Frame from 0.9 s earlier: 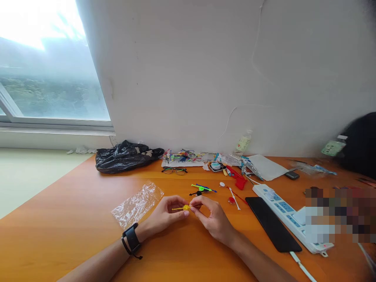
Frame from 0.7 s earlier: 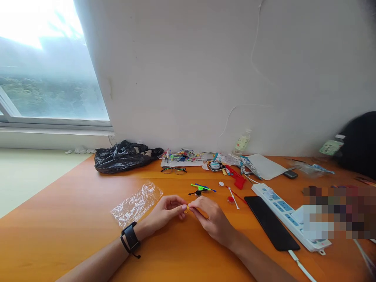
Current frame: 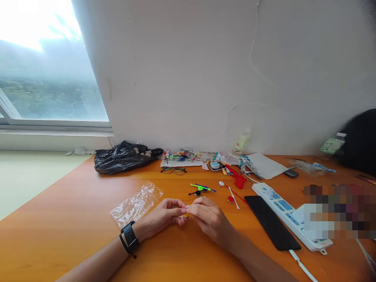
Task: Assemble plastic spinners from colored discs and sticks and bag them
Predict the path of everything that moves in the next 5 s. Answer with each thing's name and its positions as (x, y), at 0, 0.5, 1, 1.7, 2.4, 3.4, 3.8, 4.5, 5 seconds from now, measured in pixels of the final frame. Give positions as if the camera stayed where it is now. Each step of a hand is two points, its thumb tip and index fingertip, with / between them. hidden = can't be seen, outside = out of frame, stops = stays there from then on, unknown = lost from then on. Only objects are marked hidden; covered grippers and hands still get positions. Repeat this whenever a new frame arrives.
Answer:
yellow plastic spinner (disc and stick): (186, 215) (184, 207) (184, 209) (185, 212) (185, 207) (184, 202) (179, 193) (179, 192) (186, 207)
left hand: (191, 216)/(185, 220) (193, 215)/(186, 211) (188, 211)/(188, 209) (188, 215)/(185, 217) (187, 207)/(184, 207) (186, 203)/(182, 201) (180, 199)/(175, 191) (178, 198)/(172, 188) (187, 211)/(180, 203)
right hand: (194, 214)/(182, 217) (191, 210)/(189, 213) (191, 211)/(190, 214) (190, 213)/(189, 216) (198, 204)/(195, 185) (194, 204)/(204, 225) (194, 203)/(203, 223) (199, 198)/(207, 218) (193, 209)/(190, 199)

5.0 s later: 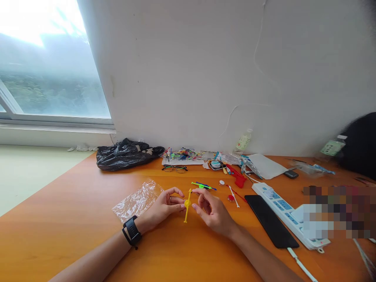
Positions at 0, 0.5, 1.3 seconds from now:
yellow plastic spinner (disc and stick): (187, 204) (191, 211) (188, 191)
left hand: (189, 207)/(182, 200) (188, 211)/(184, 213) (185, 220)/(186, 223)
right hand: (195, 206)/(192, 196) (193, 212)/(192, 213) (200, 199)/(193, 193)

